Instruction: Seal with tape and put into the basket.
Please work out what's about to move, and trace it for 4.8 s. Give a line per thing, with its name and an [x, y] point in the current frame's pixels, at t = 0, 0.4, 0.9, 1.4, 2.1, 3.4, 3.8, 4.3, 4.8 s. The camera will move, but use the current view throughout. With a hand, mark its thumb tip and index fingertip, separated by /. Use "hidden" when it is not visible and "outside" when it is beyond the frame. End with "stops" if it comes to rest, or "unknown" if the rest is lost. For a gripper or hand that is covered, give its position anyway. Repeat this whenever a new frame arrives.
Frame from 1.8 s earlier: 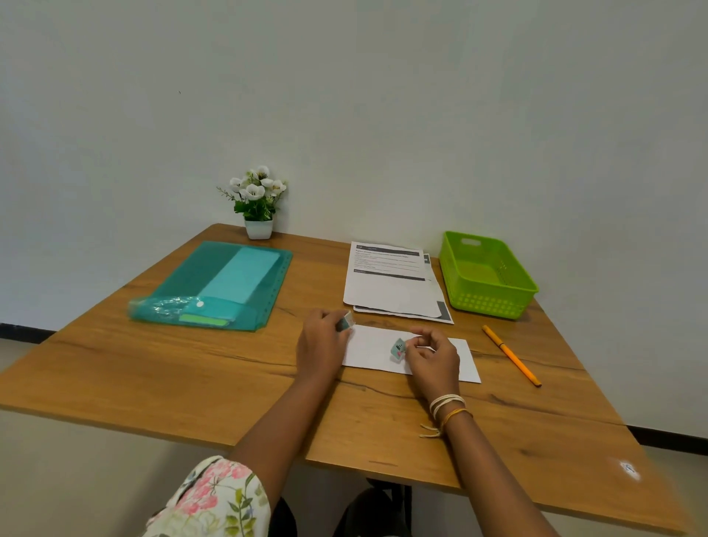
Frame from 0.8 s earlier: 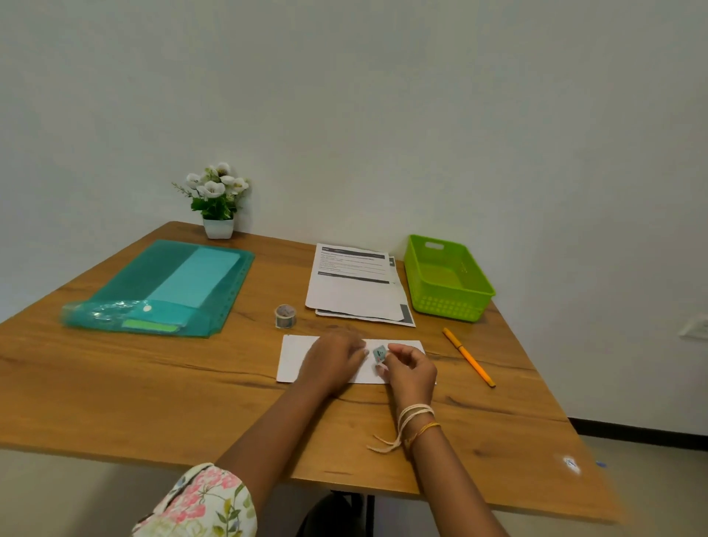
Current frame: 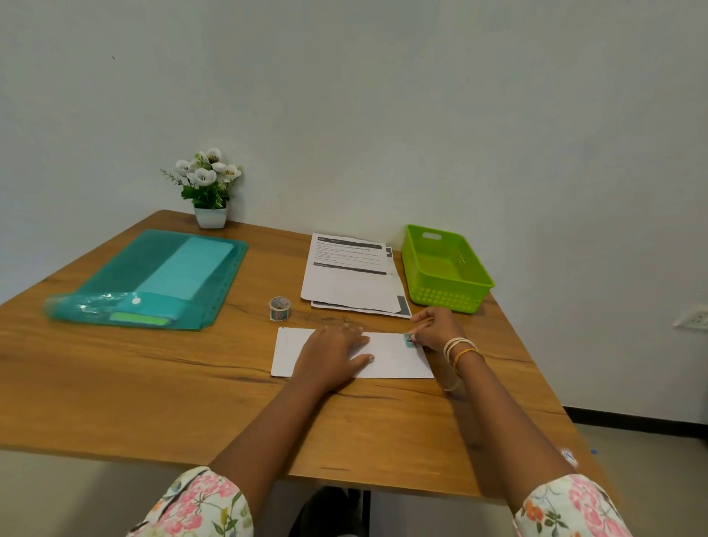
stamp-like piece of teal tape: [409, 340] [410, 340] [410, 340] [413, 342] hidden [410, 340] [392, 331] [366, 291] [408, 244]
white envelope with teal stamp: [371, 352] [371, 352] [371, 352] [371, 352] [371, 352] [379, 366] [359, 389] [377, 364] [429, 291]
left hand: [374, 351]/[369, 328] [374, 351]/[370, 329] [374, 352]/[369, 330] [374, 353]/[369, 331] [374, 351]/[369, 329] [374, 354]/[366, 332] [375, 371]/[345, 337] [369, 331]/[350, 325] [413, 321]/[396, 329]
right hand: [413, 341]/[411, 326] [417, 336]/[411, 326] [415, 340]/[412, 340] [414, 350]/[419, 328] [408, 351]/[406, 334] [418, 364]/[419, 356] [418, 358]/[411, 341] [400, 342]/[413, 326] [434, 298]/[437, 287]

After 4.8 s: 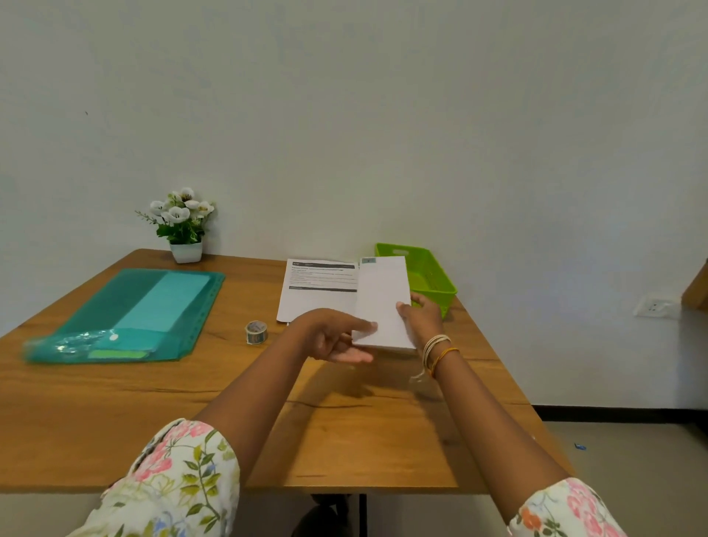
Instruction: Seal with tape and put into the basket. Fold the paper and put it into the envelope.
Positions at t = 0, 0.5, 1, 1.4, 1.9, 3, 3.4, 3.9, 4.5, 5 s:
stamp-like piece of teal tape: [368, 260] [389, 251] [393, 265] [393, 266] [387, 268] hidden hidden hidden hidden hidden
white envelope with teal stamp: [383, 299] [408, 273] [409, 272] [407, 277] stops
printed paper sheet with dark bars: [322, 290] [322, 290] [322, 290] [322, 290] [324, 291] [311, 295] [310, 315] [309, 370] [316, 368] [328, 375]
left hand: [377, 330]/[364, 339] [404, 298]/[396, 295] [402, 276]/[393, 272] [378, 286]/[381, 284] [312, 330]/[320, 325] [242, 349]/[245, 331] [227, 335]/[238, 340] [227, 359]/[226, 336] [222, 346]/[225, 321] [249, 323]/[237, 299]
right hand: [398, 307]/[400, 298] [423, 295]/[426, 282] [423, 277]/[426, 276] [426, 281]/[424, 286] [344, 316]/[340, 312] [324, 311]/[317, 318] [371, 343]/[364, 344] [382, 367]/[371, 382] [305, 375]/[312, 352] [312, 377]/[317, 354]

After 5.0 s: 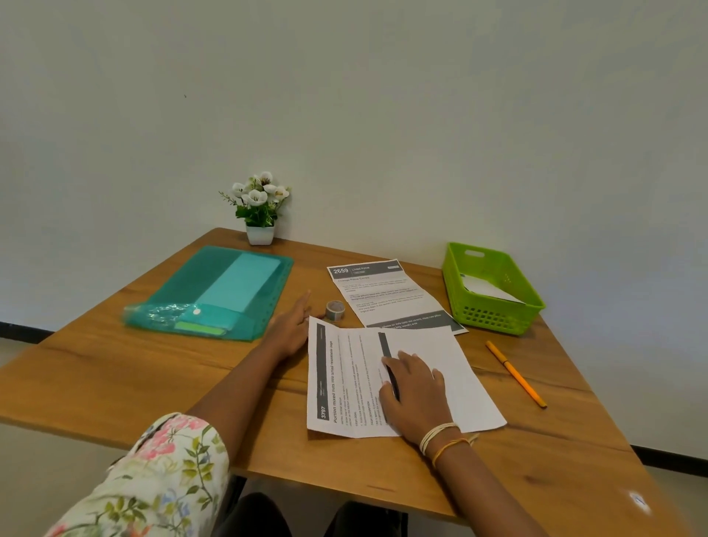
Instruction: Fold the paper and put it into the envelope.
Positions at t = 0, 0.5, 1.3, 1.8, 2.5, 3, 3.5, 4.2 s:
printed paper sheet with dark bars: [389, 376] [374, 373] [370, 377] [381, 378] [383, 377] [391, 380] [378, 376] [373, 372]
left hand: [319, 314]/[308, 287] [303, 330]/[299, 312] [335, 373]/[335, 358] [315, 357]/[312, 345] [305, 355]/[312, 353] [343, 349]/[348, 335] [358, 369]/[355, 348] [331, 354]/[331, 338]
right hand: [380, 379]/[384, 355] [362, 372]/[375, 348] [372, 350]/[368, 340] [354, 382]/[354, 365] [353, 383]/[354, 365] [361, 352]/[346, 360] [381, 371]/[386, 350] [366, 367]/[368, 358]

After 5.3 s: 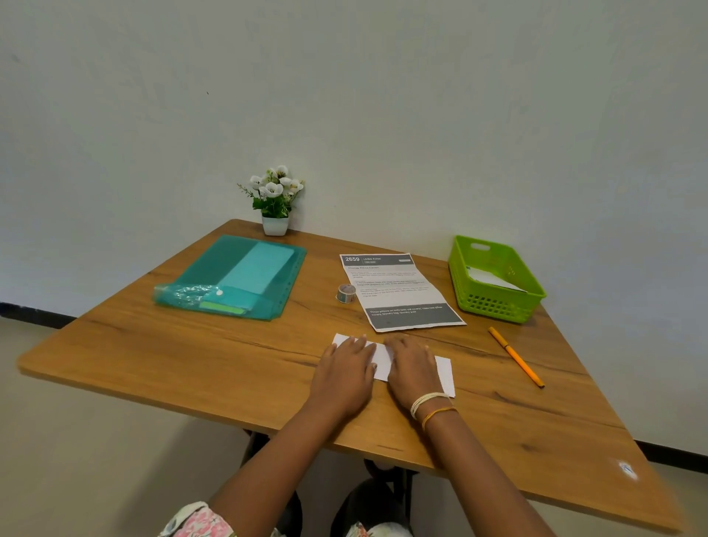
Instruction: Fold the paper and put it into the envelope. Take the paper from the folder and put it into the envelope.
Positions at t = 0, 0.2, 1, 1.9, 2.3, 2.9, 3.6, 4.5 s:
printed paper sheet with dark bars: [385, 364] [390, 366] [386, 367] [396, 343] [351, 321] stops
teal plastic folder: [238, 277] [238, 277] [238, 277] [238, 277] [238, 277] [264, 280] [270, 283] [270, 283]
left hand: [374, 357]/[373, 336] [374, 358]/[373, 334] [348, 357]/[343, 329] [315, 348]/[307, 321] [254, 323]/[229, 298] [261, 331]/[274, 317] [236, 325]/[245, 320] [244, 330]/[237, 296]
right hand: [395, 356]/[385, 334] [379, 361]/[378, 336] [418, 369]/[427, 346] [354, 353]/[365, 326] [291, 335]/[295, 332] [275, 309]/[279, 285] [288, 343]/[284, 336] [282, 309]/[281, 311]

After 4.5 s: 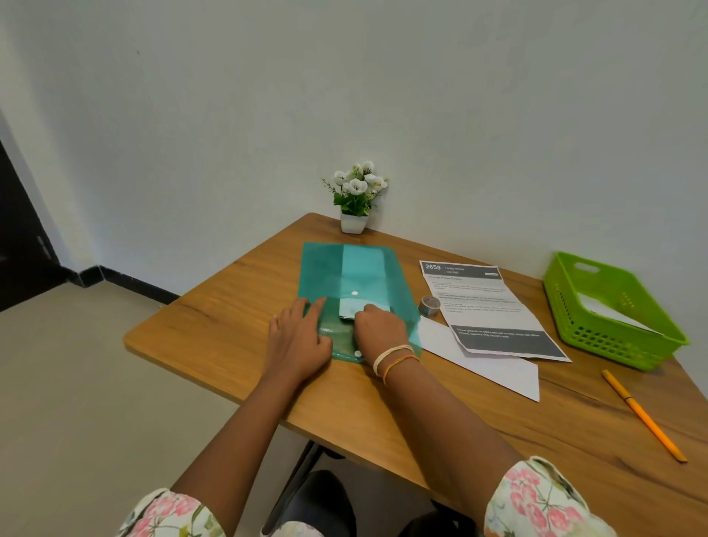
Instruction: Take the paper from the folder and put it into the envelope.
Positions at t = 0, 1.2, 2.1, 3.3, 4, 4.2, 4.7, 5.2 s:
printed paper sheet with dark bars: [478, 363] [478, 363] [478, 363] [515, 401] [532, 420] [536, 439] [494, 433] [491, 422]
teal plastic folder: [354, 288] [347, 286] [324, 279] stops
plain white envelope: [363, 282] [433, 255] [386, 306] [410, 313] [413, 316] stops
left hand: [324, 335]/[319, 298] [330, 328]/[316, 295] [333, 321]/[295, 301] [424, 359]/[415, 339] [423, 354]/[421, 344] [422, 352]/[419, 342] [424, 349]/[423, 340] [426, 355]/[428, 346]
right hand: [364, 317]/[362, 318] [519, 243]/[527, 224] [391, 351]/[381, 339] [458, 366]/[487, 355] [485, 370]/[491, 373] [474, 385]/[484, 389] [443, 378]/[457, 384] [430, 367]/[455, 366]

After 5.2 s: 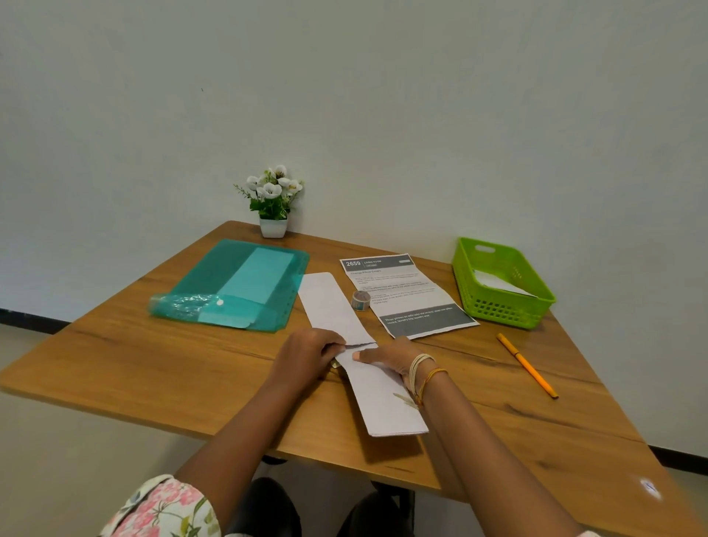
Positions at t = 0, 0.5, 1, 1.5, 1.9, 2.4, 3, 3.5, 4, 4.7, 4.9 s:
printed paper sheet with dark bars: [379, 389] [367, 367] [346, 367] [350, 354] hidden hidden hidden hidden hidden hidden hidden
plain white envelope: [331, 307] [331, 305] [330, 305] [331, 307] [331, 306] [332, 309] [332, 313] [332, 314] [333, 314] [324, 304] [319, 299]
left hand: [343, 344]/[345, 335] [339, 344]/[346, 336] [336, 340]/[338, 330] [336, 342]/[341, 336] [338, 342]/[342, 335] [344, 346]/[346, 342] [341, 353]/[350, 342] [336, 356]/[348, 348] [352, 374]/[356, 343] [349, 360]/[342, 323] [323, 337]/[324, 311]
right hand: [345, 354]/[373, 350] [370, 356]/[381, 352] [362, 385]/[364, 360] [356, 343]/[365, 336] [358, 341]/[366, 327] [385, 359]/[367, 337] [369, 349]/[371, 339] [367, 355]/[364, 351] [369, 353]/[369, 350] [352, 331]/[357, 333] [336, 313]/[341, 314]

